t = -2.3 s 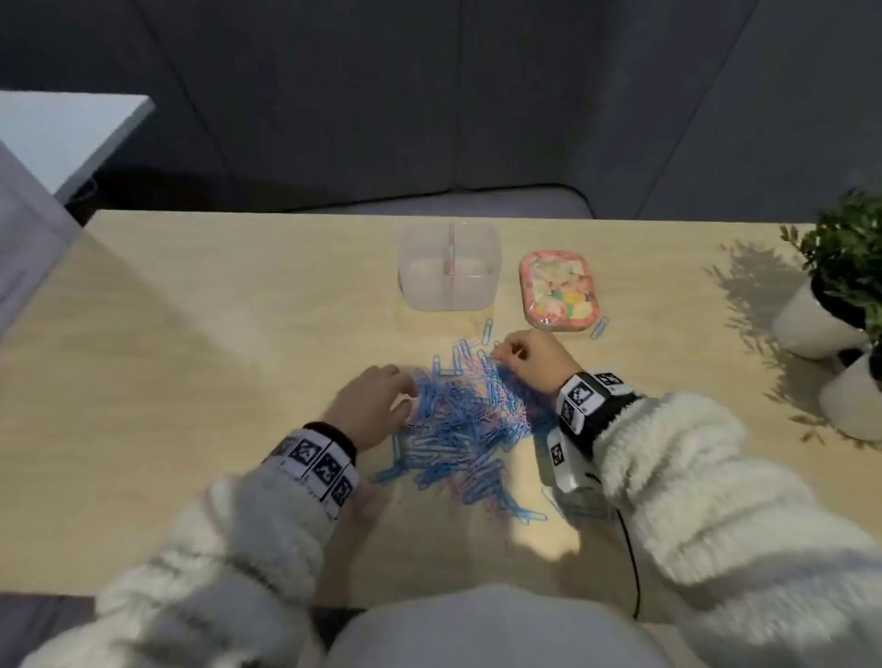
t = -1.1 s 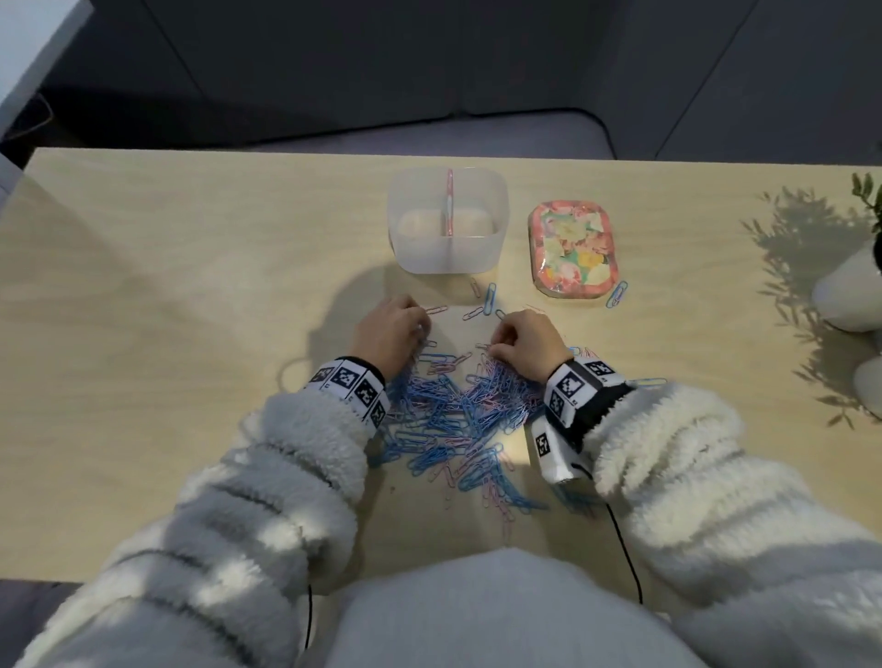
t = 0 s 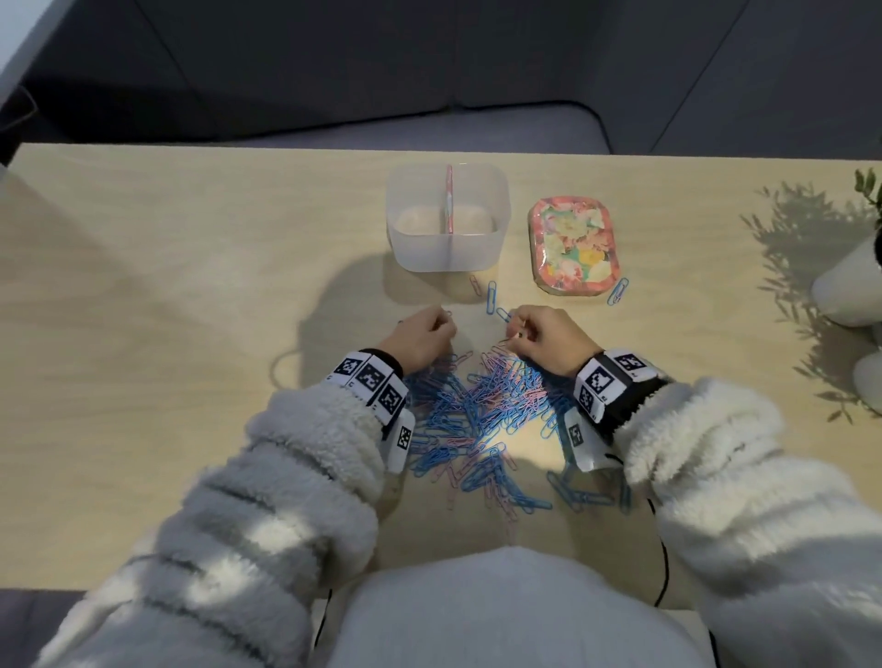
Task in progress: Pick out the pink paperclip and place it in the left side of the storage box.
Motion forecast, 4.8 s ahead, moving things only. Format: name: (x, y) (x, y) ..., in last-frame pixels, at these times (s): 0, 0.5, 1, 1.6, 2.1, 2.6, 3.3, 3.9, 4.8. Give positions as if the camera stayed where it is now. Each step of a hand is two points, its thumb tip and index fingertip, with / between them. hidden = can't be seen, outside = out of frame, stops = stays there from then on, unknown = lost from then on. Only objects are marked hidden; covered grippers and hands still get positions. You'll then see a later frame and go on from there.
pink paperclip: (475, 287) (475, 287) hidden hidden (485, 305) hidden hidden hidden hidden
left hand: (454, 327)/(449, 335) (458, 353)/(457, 351) (415, 237)/(410, 235) (423, 254)/(429, 253) (455, 317)/(451, 316) (453, 356)/(442, 350) (401, 356)/(395, 348) (419, 348)/(415, 342) (421, 352)/(421, 348)
right hand: (506, 346)/(512, 340) (482, 284)/(493, 298) (458, 182)/(436, 180) (477, 286)/(469, 288) (490, 329)/(482, 331) (529, 312)/(530, 317) (437, 337)/(440, 335) (465, 329)/(468, 330) (449, 359)/(441, 362)

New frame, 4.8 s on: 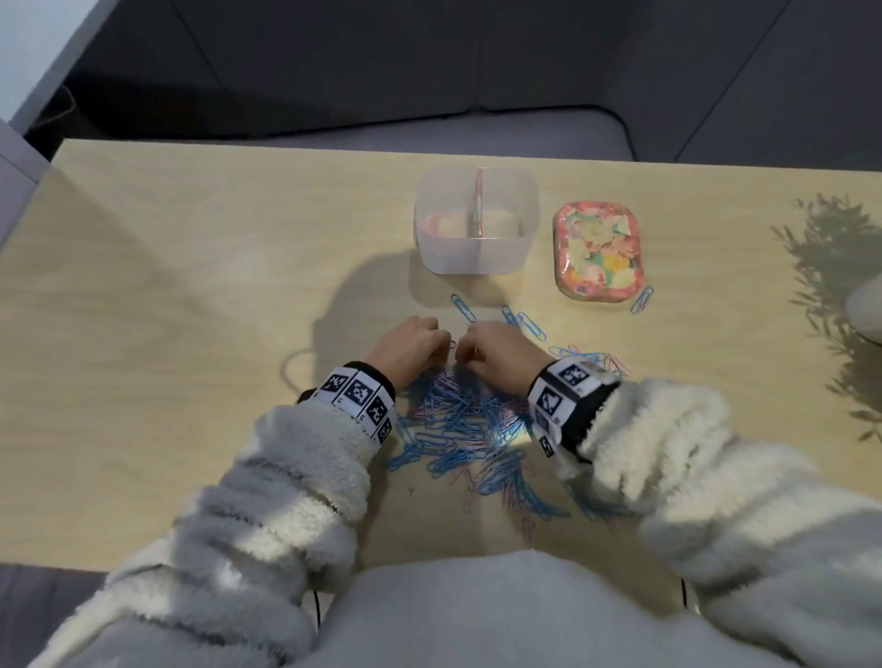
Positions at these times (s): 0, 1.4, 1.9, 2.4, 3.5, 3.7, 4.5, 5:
blue paperclip: hidden hidden (391, 366) (391, 366) (396, 357) (372, 356) stops
left hand: (442, 353)/(442, 350) (403, 383)/(394, 377) (385, 373)/(378, 380) (423, 239)/(426, 240) (397, 357)/(400, 351) (417, 384)/(420, 376) (454, 389)/(441, 384) (443, 387)/(444, 380)
right hand: (470, 362)/(461, 365) (421, 366)/(426, 360) (435, 345)/(439, 349) (466, 197)/(453, 180) (457, 355)/(451, 354) (449, 386)/(449, 381) (508, 345)/(508, 346) (485, 357)/(483, 353)

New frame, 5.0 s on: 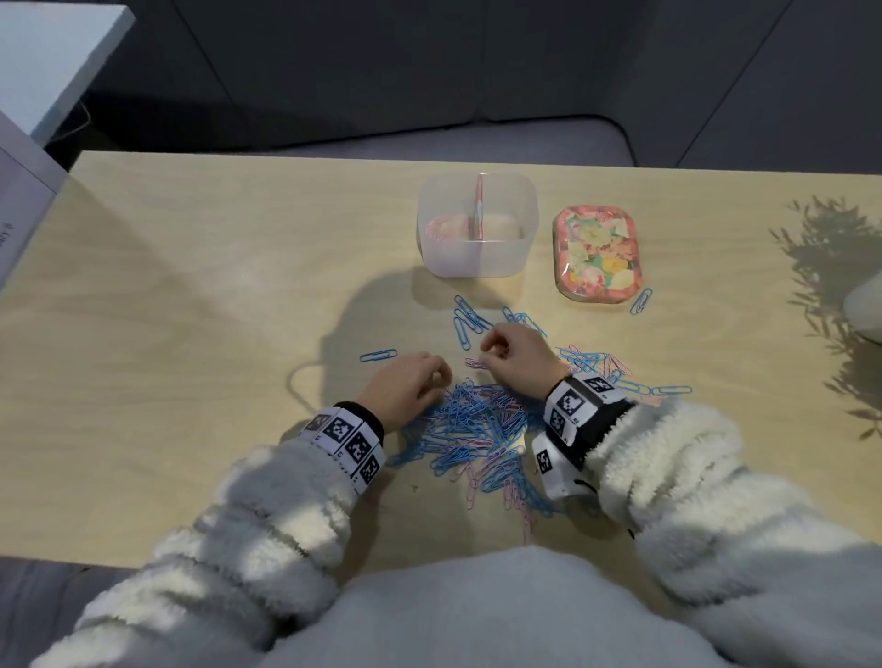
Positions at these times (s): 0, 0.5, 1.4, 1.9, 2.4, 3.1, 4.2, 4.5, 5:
left hand: (445, 387)/(446, 379) (415, 361)/(418, 360) (372, 406)/(363, 413) (336, 431)/(344, 438) (381, 472)/(369, 462) (356, 437)/(348, 448) (452, 208)/(456, 205) (430, 211)/(451, 198) (457, 353)/(466, 353)
right hand: (487, 357)/(484, 353) (507, 355)/(501, 352) (456, 351)/(459, 345) (424, 393)/(424, 388) (472, 363)/(473, 377) (483, 358)/(486, 366) (478, 372)/(490, 377) (500, 260)/(494, 273) (490, 207)/(468, 203)

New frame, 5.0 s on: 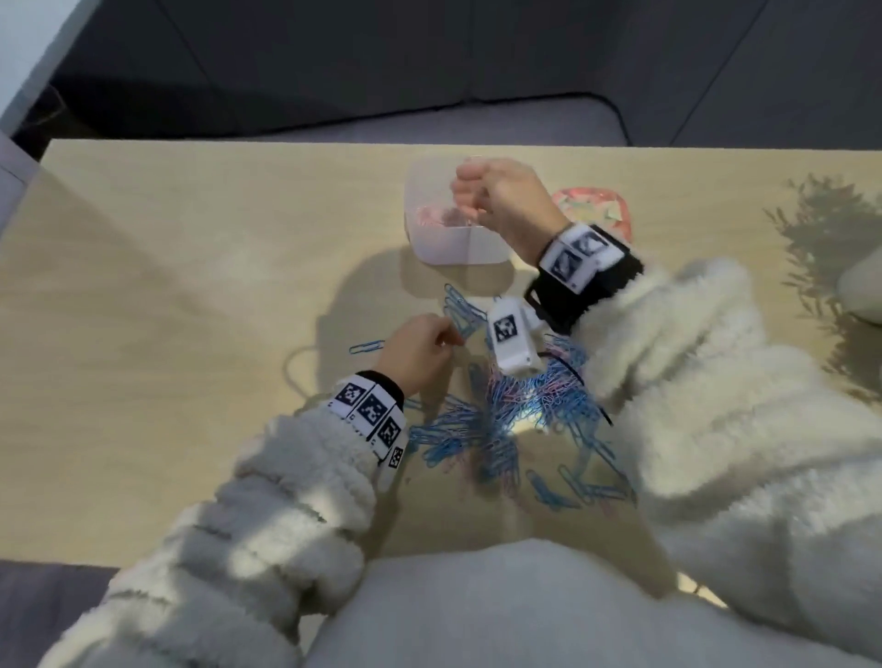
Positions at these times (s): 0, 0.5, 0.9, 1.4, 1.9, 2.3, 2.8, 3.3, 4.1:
left hand: (448, 342)/(457, 342) (493, 332)/(487, 326) (480, 314)/(482, 308) (420, 307)/(438, 305) (428, 324)/(426, 331) (438, 362)/(431, 346) (410, 344)/(411, 336) (448, 391)/(443, 387) (441, 387)/(437, 385)
right hand: (478, 192)/(455, 188) (506, 359)/(511, 351) (554, 340)/(551, 332) (478, 368)/(482, 368) (508, 323)/(497, 326) (442, 354)/(442, 350) (502, 319)/(502, 334) (483, 385)/(493, 383) (492, 386)/(498, 385)

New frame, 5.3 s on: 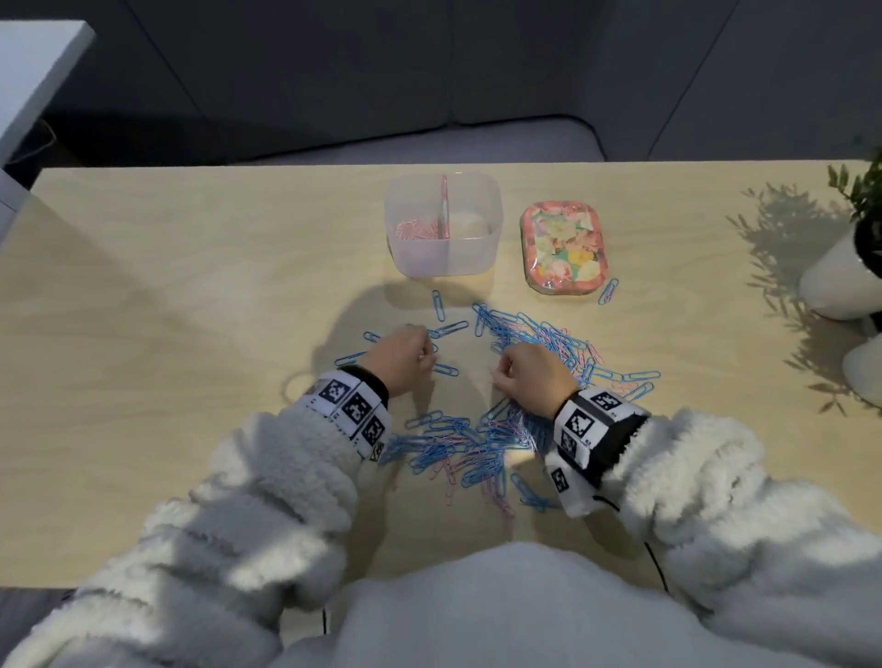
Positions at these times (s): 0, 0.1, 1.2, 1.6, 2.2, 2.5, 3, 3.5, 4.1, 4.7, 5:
pile of blue and pink paperclips: (510, 399) (510, 399) (510, 399) (501, 404) (530, 448) stops
left hand: (431, 348)/(425, 353) (429, 291)/(423, 295) (430, 440)/(424, 427) (394, 443)/(392, 431) (402, 428)/(409, 421) (386, 408)/(388, 404) (407, 430)/(411, 429) (428, 450)/(430, 456) (452, 492)/(455, 450) (454, 472)/(438, 462) (444, 447)/(434, 446)
right hand: (497, 369)/(507, 382) (498, 344)/(509, 358) (444, 358)/(438, 362) (478, 416)/(474, 407) (483, 397)/(489, 401) (508, 395)/(504, 396) (511, 393)/(500, 381) (486, 394)/(484, 401) (501, 409)/(503, 412) (500, 443)/(500, 436) (490, 468)/(481, 456)

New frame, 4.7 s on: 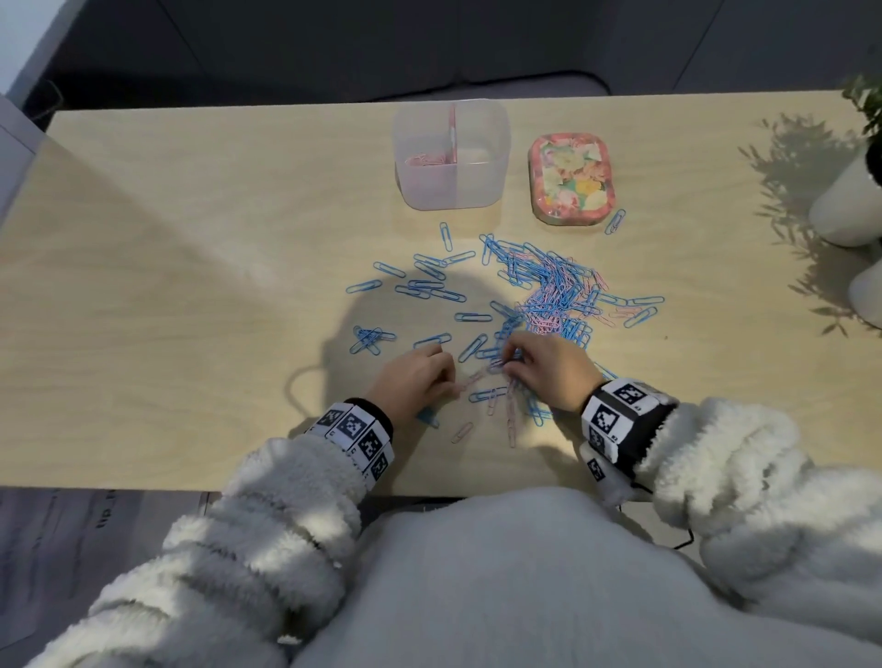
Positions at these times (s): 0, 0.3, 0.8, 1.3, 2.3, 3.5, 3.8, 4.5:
left hand: (462, 388)/(446, 381) (452, 364)/(443, 365) (473, 383)/(450, 394) (466, 404)/(461, 401) (443, 365)/(444, 360) (490, 337)/(482, 337) (454, 317)/(447, 331) (411, 230)/(414, 252)
right hand: (506, 361)/(506, 357) (496, 382)/(487, 373) (540, 353)/(545, 352) (515, 384)/(521, 385) (521, 436)/(517, 436) (552, 304)/(559, 319) (533, 213)/(540, 219) (440, 128)/(437, 121)

